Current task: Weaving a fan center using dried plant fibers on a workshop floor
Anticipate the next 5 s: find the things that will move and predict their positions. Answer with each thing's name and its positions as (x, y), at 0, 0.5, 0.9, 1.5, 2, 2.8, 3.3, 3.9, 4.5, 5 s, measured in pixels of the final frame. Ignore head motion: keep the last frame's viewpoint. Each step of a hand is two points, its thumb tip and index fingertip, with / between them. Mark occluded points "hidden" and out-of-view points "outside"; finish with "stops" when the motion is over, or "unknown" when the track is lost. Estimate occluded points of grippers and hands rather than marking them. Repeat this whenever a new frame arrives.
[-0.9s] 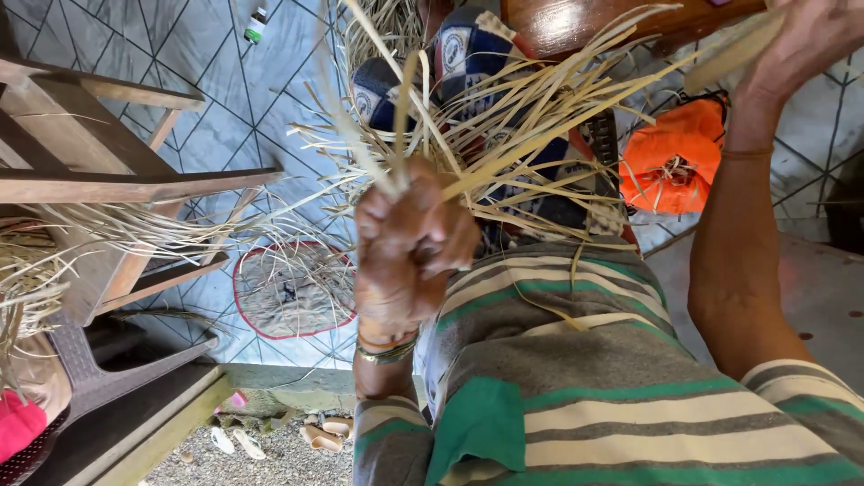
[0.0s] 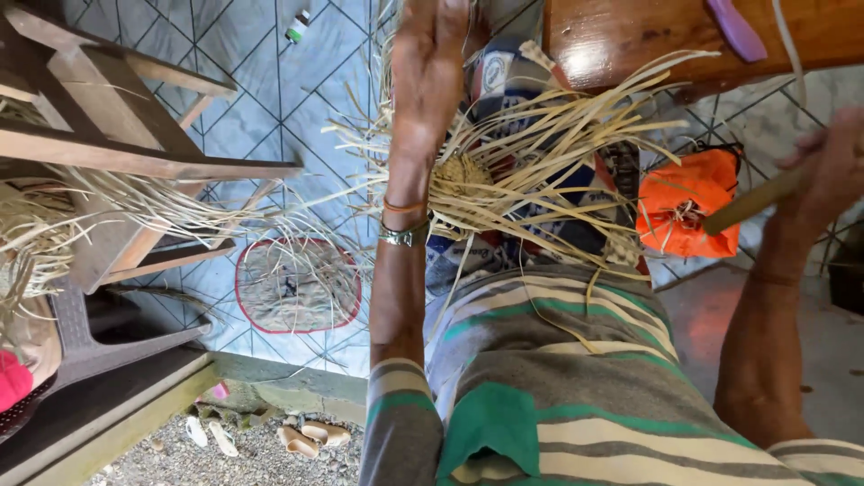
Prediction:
flat bamboo stick: (776, 192) (623, 102) (697, 96) (713, 127) (667, 94) (659, 99) (676, 128) (648, 113) (727, 75) (702, 80)
long dried fiber strip: (449, 66) (462, 27) (356, 29) (391, 64) (494, 49) (512, 53) (676, 220) (685, 150) (547, 174) hidden
left hand: (453, 1)/outside (513, 54)/(521, 21) (400, 41)/outside (232, 85)/(228, 30) (589, 109)/(595, 91) (615, 159)/(648, 162) (615, 193)/(653, 204) (614, 185)/(628, 197) (545, 236)/(551, 248) (501, 177)/(471, 114)
right hand: (850, 122)/(829, 127) (633, 65)/(593, 83) (723, 28)/(669, 64) (797, 22)/(747, 38) (657, 56)/(642, 70) (620, 107)/(609, 123) (612, 144)/(623, 164) (605, 121)/(621, 167) (728, 35)/(724, 75) (683, 52)/(694, 114)

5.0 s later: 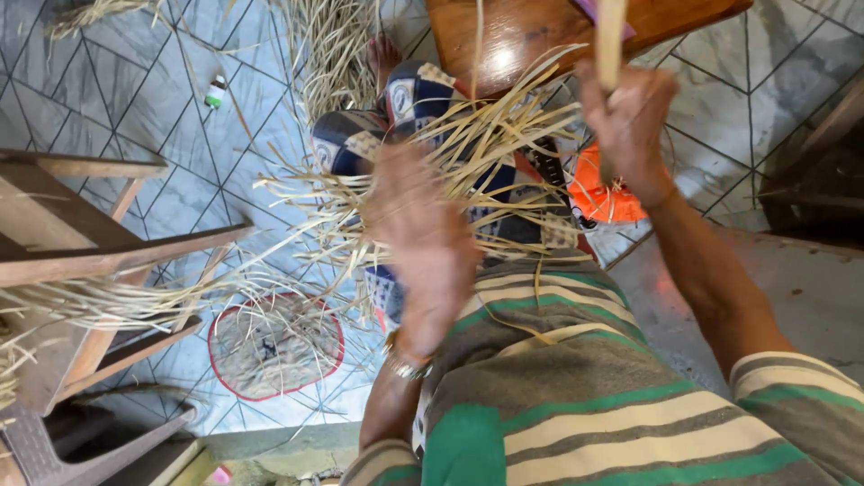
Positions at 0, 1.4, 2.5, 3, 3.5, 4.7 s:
flat bamboo stick: (609, 81) (568, 162) (557, 127) (626, 34) (694, 40) (669, 79)
long dried fiber strip: hidden hidden hidden (555, 158) (528, 169) (535, 170)
left hand: (446, 205)/(402, 158) (505, 162)/(510, 186) (518, 166)/(518, 198) (524, 214)/(520, 245) (514, 222)/(521, 256) (519, 239)/(521, 257)
right hand: (586, 60)/(611, 111) (505, 142)/(524, 156) (521, 119)/(547, 134) outside/(637, 8) outside (689, 17)/(712, 1)

